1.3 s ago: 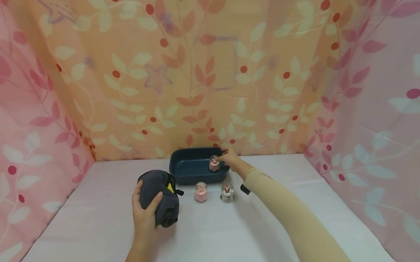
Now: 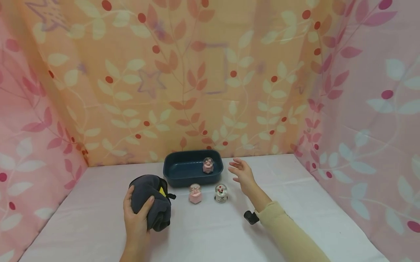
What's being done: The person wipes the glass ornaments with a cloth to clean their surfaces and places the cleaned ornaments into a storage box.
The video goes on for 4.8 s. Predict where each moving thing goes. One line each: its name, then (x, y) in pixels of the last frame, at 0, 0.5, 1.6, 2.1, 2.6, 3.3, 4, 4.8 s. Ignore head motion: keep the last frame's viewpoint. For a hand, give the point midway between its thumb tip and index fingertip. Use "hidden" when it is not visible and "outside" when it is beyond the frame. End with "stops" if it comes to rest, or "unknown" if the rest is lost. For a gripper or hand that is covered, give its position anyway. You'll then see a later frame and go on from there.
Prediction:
dark gray and yellow cloth: (152, 202) (152, 200) (151, 199) (155, 200) (157, 199) (158, 198) (165, 195) (174, 188)
snow globe with white base: (221, 194) (221, 194) (221, 193) (221, 193) (224, 191) (228, 181) (224, 175) (211, 179)
left hand: (141, 190) (142, 189) (141, 188) (145, 189) (148, 188) (149, 187) (155, 185) (164, 181)
right hand: (231, 164) (230, 174) (221, 197) (220, 198) (222, 194) (225, 186) (221, 180) (212, 178)

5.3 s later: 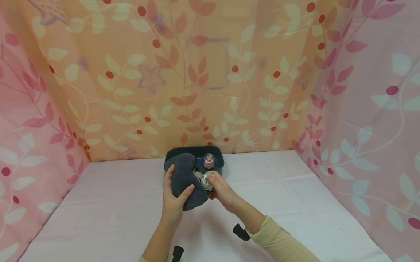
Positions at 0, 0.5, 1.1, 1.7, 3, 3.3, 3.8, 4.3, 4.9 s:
dark gray and yellow cloth: (184, 181) (189, 179) (185, 184) (191, 182) (192, 185) (191, 187) (187, 191) (186, 186) (185, 185)
snow globe with white base: (203, 180) (204, 180) (202, 185) (207, 184) (206, 187) (205, 190) (202, 197) (204, 184) (206, 180)
right hand: (205, 177) (200, 180) (203, 181) (205, 181) (201, 188) (200, 192) (199, 199) (205, 182) (206, 177)

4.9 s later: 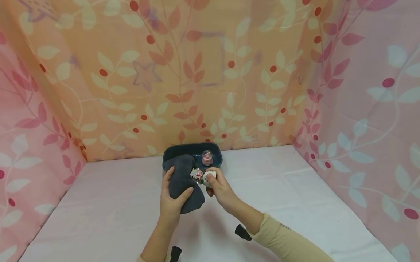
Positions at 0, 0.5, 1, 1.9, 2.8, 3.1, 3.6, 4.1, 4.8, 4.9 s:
left hand: (183, 178) (183, 178) (174, 177) (177, 176) (175, 178) (175, 179) (177, 177) (173, 178) (177, 176) (179, 176)

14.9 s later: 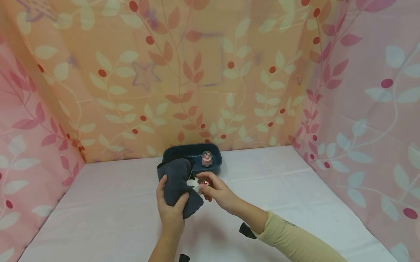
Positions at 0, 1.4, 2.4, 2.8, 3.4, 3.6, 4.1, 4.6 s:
dark gray and yellow cloth: (178, 186) (182, 185) (178, 182) (178, 183) (179, 183) (176, 183) (177, 183) (158, 189)
snow globe with white base: (198, 186) (200, 185) (196, 177) (199, 179) (199, 174) (196, 174) (199, 177) (204, 166)
left hand: (175, 184) (180, 182) (176, 180) (175, 181) (177, 181) (176, 182) (174, 184) (152, 187)
right hand: (197, 183) (198, 183) (199, 172) (200, 173) (200, 171) (198, 170) (200, 170) (204, 161)

